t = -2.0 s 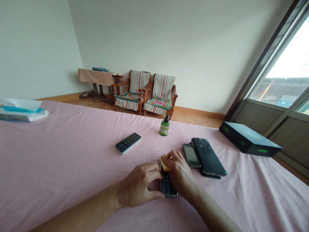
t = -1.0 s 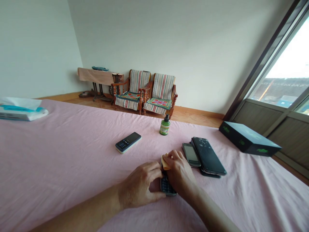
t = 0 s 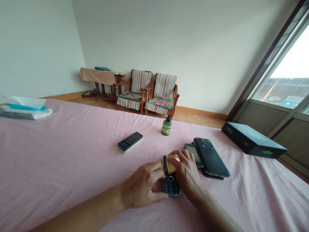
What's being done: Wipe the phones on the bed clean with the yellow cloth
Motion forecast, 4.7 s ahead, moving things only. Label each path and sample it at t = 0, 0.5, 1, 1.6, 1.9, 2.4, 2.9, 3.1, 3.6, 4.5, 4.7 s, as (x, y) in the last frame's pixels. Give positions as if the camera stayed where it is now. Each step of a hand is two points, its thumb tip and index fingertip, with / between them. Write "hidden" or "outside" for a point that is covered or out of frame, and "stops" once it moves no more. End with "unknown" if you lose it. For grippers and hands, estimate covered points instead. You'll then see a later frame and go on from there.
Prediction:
yellow cloth: (171, 164) (167, 163) (169, 177) (170, 180) (170, 179) (171, 180) (177, 176) (179, 173) (171, 172) (173, 182) (176, 189)
left hand: (167, 199)/(170, 184) (167, 199)/(170, 184) (168, 204)/(170, 161) (169, 203)/(169, 162) (167, 204)/(168, 162) (169, 204)/(167, 161) (172, 204)/(168, 162) (174, 204)/(168, 162) (171, 200)/(169, 159) (170, 200)/(167, 156) (171, 199)/(169, 159)
right hand: (174, 162)/(167, 162) (168, 164)/(164, 165) (176, 176)/(168, 185) (179, 181)/(171, 190) (176, 179)/(170, 189) (179, 179)/(175, 190) (183, 179)/(184, 188) (184, 175)/(184, 185) (176, 172)/(173, 181) (177, 181)/(169, 191) (180, 187)/(167, 192)

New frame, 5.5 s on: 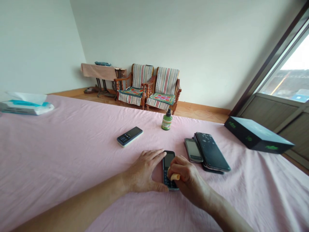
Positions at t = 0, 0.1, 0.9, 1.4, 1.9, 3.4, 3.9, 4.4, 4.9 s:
yellow cloth: (175, 177) (174, 176) (177, 177) (183, 179) (182, 176) (181, 175) (174, 177) (172, 177) (174, 181)
right hand: (175, 174)/(169, 182) (176, 174)/(167, 180) (180, 178)/(171, 185) (184, 180)/(175, 185) (182, 177)/(173, 179) (182, 175)/(171, 176) (178, 175)/(168, 180) (178, 176)/(171, 185) (179, 177)/(169, 183)

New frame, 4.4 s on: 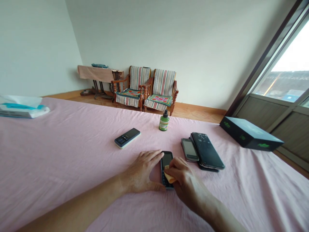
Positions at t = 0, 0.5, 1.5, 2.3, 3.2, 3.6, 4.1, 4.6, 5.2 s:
yellow cloth: (169, 177) (171, 181) (169, 182) (174, 182) (173, 183) (174, 181) (174, 179) (175, 182) (176, 181)
right hand: (175, 176)/(169, 184) (176, 177)/(166, 183) (171, 177)/(163, 185) (178, 181)/(172, 189) (177, 182)/(168, 187) (177, 181)/(168, 187) (178, 183)/(170, 184) (176, 181)/(169, 188) (178, 183)/(167, 188)

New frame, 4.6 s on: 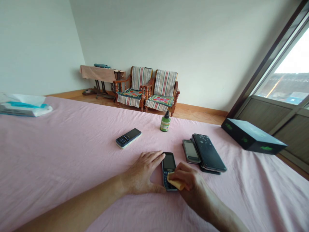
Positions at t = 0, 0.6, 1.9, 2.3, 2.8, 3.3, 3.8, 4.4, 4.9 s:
yellow cloth: (176, 183) (177, 182) (188, 179) (182, 179) (183, 182) (186, 179) (184, 177) stops
right hand: (177, 182)/(170, 189) (179, 185)/(168, 189) (187, 179)/(182, 186) (183, 180)/(176, 186) (186, 183)/(175, 188) (186, 179)/(181, 188) (186, 179)/(179, 185) (183, 178)/(176, 185) (183, 177)/(174, 183)

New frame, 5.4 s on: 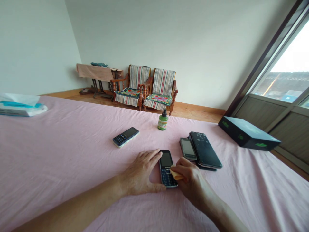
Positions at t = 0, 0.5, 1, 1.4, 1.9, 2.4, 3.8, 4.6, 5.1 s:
yellow cloth: (176, 175) (176, 175) (178, 176) (178, 173) (179, 173) (177, 181) (171, 187) (178, 181) (178, 180)
right hand: (179, 175)/(176, 183) (181, 177)/(176, 183) (181, 177)/(178, 185) (181, 175)/(174, 181) (183, 176)/(180, 185) (182, 183)/(180, 190) (176, 186)/(172, 192) (180, 181)/(173, 185) (183, 182)/(171, 184)

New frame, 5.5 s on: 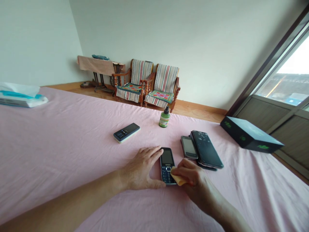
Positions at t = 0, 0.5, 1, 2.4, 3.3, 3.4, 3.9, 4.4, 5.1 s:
yellow cloth: (179, 179) (183, 184) (181, 180) (176, 181) (175, 183) (173, 183) (177, 184) (170, 189) (170, 187)
right hand: (185, 181)/(171, 182) (181, 180)/(173, 188) (182, 180)/(172, 185) (178, 181)/(167, 184) (175, 183)/(167, 189) (174, 183)/(166, 189) (180, 185)/(169, 189) (178, 190)/(166, 194) (175, 185)/(163, 191)

